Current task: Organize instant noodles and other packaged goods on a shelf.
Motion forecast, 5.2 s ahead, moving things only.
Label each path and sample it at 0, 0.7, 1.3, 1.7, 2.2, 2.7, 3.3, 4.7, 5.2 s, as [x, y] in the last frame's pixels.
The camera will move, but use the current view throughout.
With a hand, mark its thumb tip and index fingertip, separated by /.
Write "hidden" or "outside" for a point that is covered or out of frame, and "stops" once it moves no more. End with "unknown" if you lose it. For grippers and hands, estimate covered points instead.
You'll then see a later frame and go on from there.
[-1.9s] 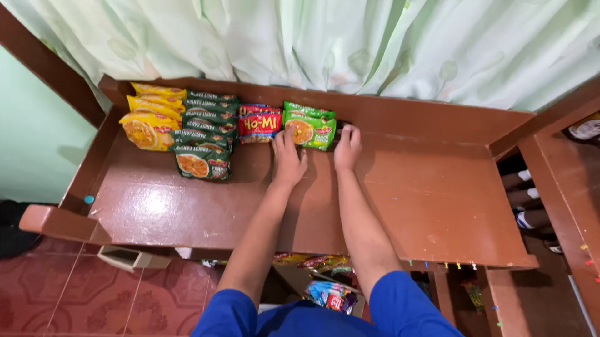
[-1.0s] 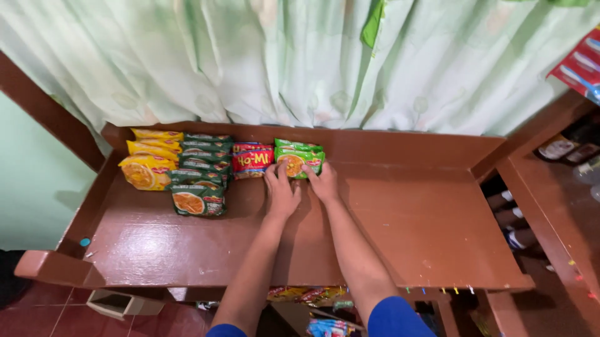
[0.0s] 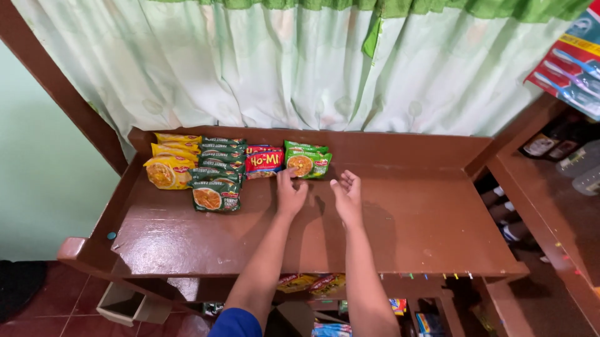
left hand: [303, 181]/[295, 168] [270, 205]/[267, 194] [284, 268]/[292, 257] outside outside outside outside outside outside
right hand: [333, 180]/[344, 171] [281, 196]/[288, 187] [298, 272]/[307, 260] outside outside outside unknown

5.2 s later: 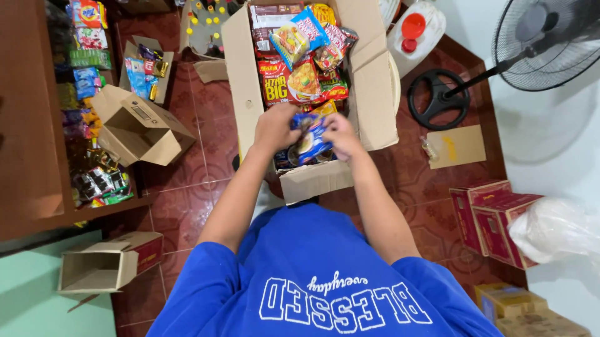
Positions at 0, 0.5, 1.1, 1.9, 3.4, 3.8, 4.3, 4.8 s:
blue noodle packs: [310, 137] [303, 115] [331, 132] [351, 122] [341, 117] [334, 121] [335, 115] [345, 116]
left hand: [299, 127]/[298, 112] [280, 104]/[275, 108] [323, 139]/[312, 140] [305, 150]/[307, 141] [300, 120]/[300, 123] [307, 119]/[311, 116] [307, 121]/[289, 108] [303, 119]/[299, 110]
right hand: [319, 141]/[319, 129] [339, 138]/[337, 121] [346, 122]/[333, 120] [370, 114]/[356, 111] [345, 116]/[343, 111] [337, 120]/[333, 113] [347, 117]/[343, 111] [362, 113]/[350, 106]

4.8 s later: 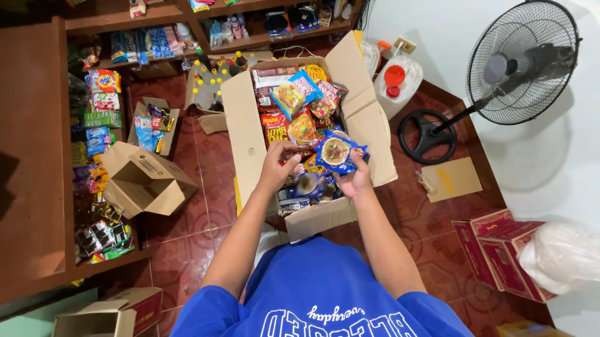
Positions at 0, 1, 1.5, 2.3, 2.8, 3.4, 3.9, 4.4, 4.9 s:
blue noodle packs: [339, 153] [320, 168] [306, 166] [175, 197] [95, 237] [71, 188] [49, 153] outside outside
left hand: [299, 158]/[295, 149] [319, 170]/[307, 159] [303, 169]/[291, 158] [160, 205]/[146, 196] [68, 253]/[57, 241] [42, 195]/[30, 192] [12, 152]/[2, 153] outside outside
right hand: [355, 149]/[344, 143] [323, 165]/[319, 160] [307, 167]/[304, 158] [170, 194]/[169, 185] [81, 242]/[84, 225] [59, 174]/[60, 172] [34, 130]/[38, 133] outside outside

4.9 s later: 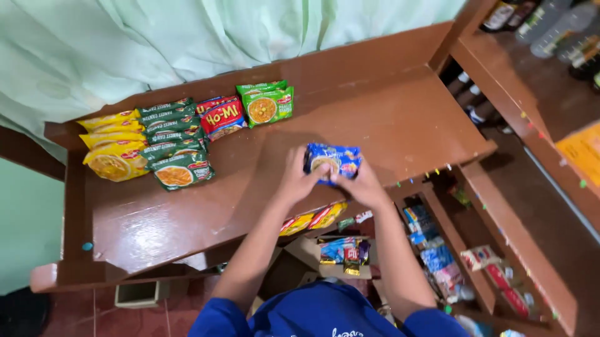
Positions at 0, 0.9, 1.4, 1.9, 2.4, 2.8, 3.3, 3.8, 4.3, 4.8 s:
red Ho-Mi noodle packs: [221, 117] [221, 117] [221, 117] [221, 117] [221, 117] [221, 117] [221, 117] [206, 115] [238, 106] [274, 136]
blue noodle packs: [333, 163] [308, 88] stops
left hand: [325, 167]/[312, 147] [318, 122]/[299, 101] [317, 124]/[298, 102] [311, 122]/[299, 104] [310, 118]/[300, 106] [301, 119]/[289, 109] [246, 99]/[231, 81] [238, 115]/[208, 74] [237, 120]/[227, 103] [281, 146]/[269, 122]
right hand: [333, 176]/[341, 155] [311, 98]/[319, 85] [310, 92]/[318, 85] [310, 96]/[322, 82] [311, 100]/[320, 83] [311, 99]/[318, 84] [309, 100]/[318, 87] [323, 83]/[339, 74] [286, 113]/[297, 98] [264, 105]/[279, 89]

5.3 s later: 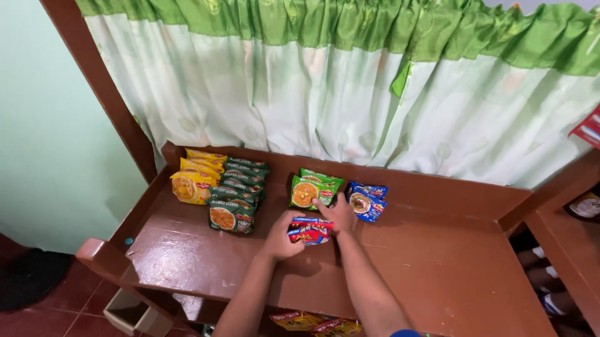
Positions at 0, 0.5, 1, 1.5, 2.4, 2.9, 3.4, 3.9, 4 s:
light green noodle packs: [315, 190] [304, 193] [292, 189] stops
red Ho-Mi noodle packs: [309, 231] [308, 230] [301, 223] [302, 223] [331, 205] [335, 191] [337, 189] [334, 192] [334, 194]
left hand: [303, 241]/[302, 216] [309, 237]/[294, 214] [304, 228]/[288, 211] [304, 226]/[289, 210] [318, 210]/[310, 196] [323, 200]/[312, 199] [325, 204]/[320, 189] [331, 214]/[323, 187] [332, 215]/[322, 189]
right hand: [313, 201]/[332, 201] [303, 207]/[325, 191] [291, 201]/[314, 187] [322, 186]/[310, 190] [329, 217]/[348, 192] [329, 207]/[338, 210] [331, 212]/[333, 199] [363, 203]/[377, 196] [364, 204]/[378, 196]

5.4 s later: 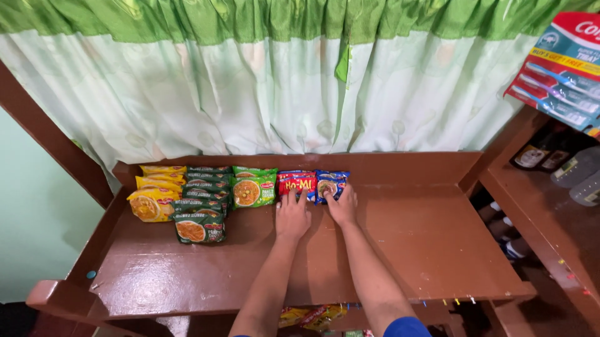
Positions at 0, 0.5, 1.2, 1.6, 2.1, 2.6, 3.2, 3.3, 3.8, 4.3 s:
left hand: [305, 212]/[304, 189] [307, 213]/[305, 196] [309, 217]/[304, 201] [300, 229]/[299, 215] [331, 323]/[342, 309] outside outside unknown
right hand: [326, 192]/[346, 178] [329, 194]/[352, 179] [339, 199]/[359, 194] [323, 213]/[340, 202] [357, 321]/[382, 313] outside unknown

